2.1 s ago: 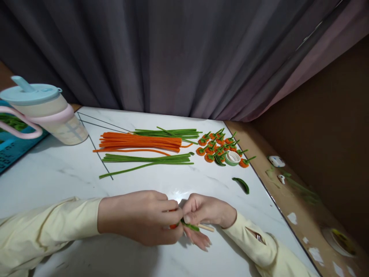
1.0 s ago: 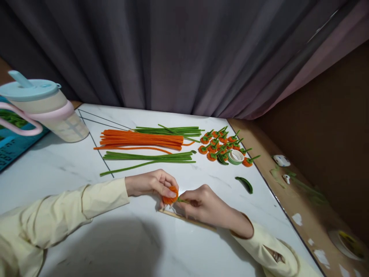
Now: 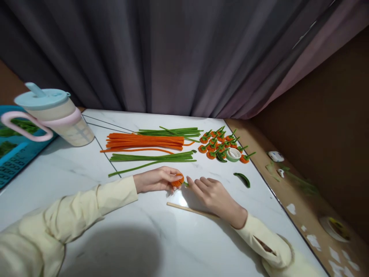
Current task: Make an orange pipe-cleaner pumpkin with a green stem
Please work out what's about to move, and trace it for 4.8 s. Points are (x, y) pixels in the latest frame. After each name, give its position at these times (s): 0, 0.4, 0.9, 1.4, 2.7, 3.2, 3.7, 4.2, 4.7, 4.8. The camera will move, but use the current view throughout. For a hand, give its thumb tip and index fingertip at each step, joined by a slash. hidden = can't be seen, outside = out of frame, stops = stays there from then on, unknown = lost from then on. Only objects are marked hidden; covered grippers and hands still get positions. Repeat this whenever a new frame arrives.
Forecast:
orange pipe-cleaner pumpkin with green stem: (178, 182) (178, 185) (144, 271) outside (155, 256) (158, 250) (155, 264) (153, 272) (154, 267) (154, 266)
left hand: (183, 179)/(183, 181) (184, 184)/(182, 184) outside/(153, 259) (145, 264)/(156, 274) (140, 268)/(147, 262) (145, 257)/(152, 253) outside outside/(158, 250) (147, 270)/(153, 264) (147, 272)/(153, 260)
right hand: (196, 187)/(188, 180) (227, 233)/(216, 219) outside/(188, 256) outside (161, 266)/(165, 262) (165, 266)/(165, 268) (165, 269)/outside (160, 269)/(162, 268) (158, 264)/(161, 268) (162, 260)/(163, 265)

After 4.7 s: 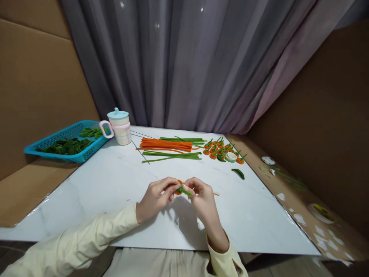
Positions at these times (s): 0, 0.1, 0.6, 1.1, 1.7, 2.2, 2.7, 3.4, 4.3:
orange pipe-cleaner pumpkin with green stem: (180, 187) (180, 187) (180, 181) (180, 181) (179, 184) (178, 176) (181, 176) (180, 181) (181, 176)
left hand: (178, 185)/(179, 189) (178, 184)/(179, 186) (175, 179)/(176, 183) (178, 178)/(177, 182) (176, 182)/(176, 188) (181, 181)/(183, 177) (178, 176)/(182, 176) (177, 182)/(177, 184) (179, 175)/(181, 175)
right hand: (183, 184)/(183, 190) (184, 184)/(184, 190) (189, 184)/(184, 189) (189, 184)/(180, 188) (188, 185)/(184, 190) (188, 176)/(184, 181) (183, 177)/(182, 173) (181, 182)/(185, 187) (180, 181)/(184, 177)

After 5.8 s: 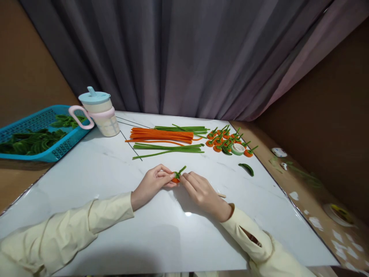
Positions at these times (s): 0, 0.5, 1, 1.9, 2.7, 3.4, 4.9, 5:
orange pipe-cleaner pumpkin with green stem: (176, 178) (176, 179) (177, 176) (174, 169) stops
left hand: (179, 174)/(171, 175) (178, 174)/(172, 175) (175, 170)/(174, 175) (175, 170)/(172, 167) (168, 175)/(176, 171) (168, 173)/(172, 171) stops
right hand: (184, 183)/(178, 179) (186, 183)/(178, 181) (184, 181)/(181, 175) (175, 177)/(176, 165) (177, 175)/(176, 168) (177, 175)/(175, 168) (178, 176)/(181, 168) (178, 175)/(182, 168)

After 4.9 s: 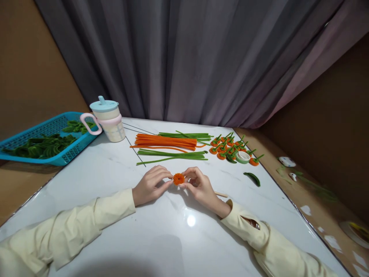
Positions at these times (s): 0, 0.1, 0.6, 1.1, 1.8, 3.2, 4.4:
right hand: (180, 183)/(184, 175) (181, 183)/(185, 176) (185, 177)/(185, 174) (186, 178)/(182, 179) (187, 180)/(182, 183) (190, 181)/(184, 185) (191, 182)/(184, 187)

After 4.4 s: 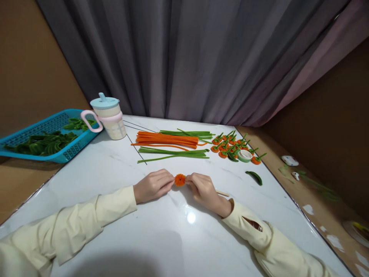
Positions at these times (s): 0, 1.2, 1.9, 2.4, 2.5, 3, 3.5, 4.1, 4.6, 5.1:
left hand: (172, 183)/(178, 183) (177, 192)/(182, 180) (176, 191)/(182, 180) (177, 191)/(180, 170) (177, 192)/(181, 171) (177, 189)/(181, 176) (177, 192)/(185, 174) (176, 167)/(180, 187) (178, 173)/(179, 192) (184, 177)/(178, 191)
right hand: (192, 181)/(186, 185) (187, 187)/(183, 184) (190, 188)/(181, 187) (191, 181)/(186, 183) (190, 183)/(185, 184) (187, 186)/(183, 182) (189, 184)/(182, 182) (186, 178)/(182, 172) (182, 185)/(179, 181) (190, 186)/(189, 175)

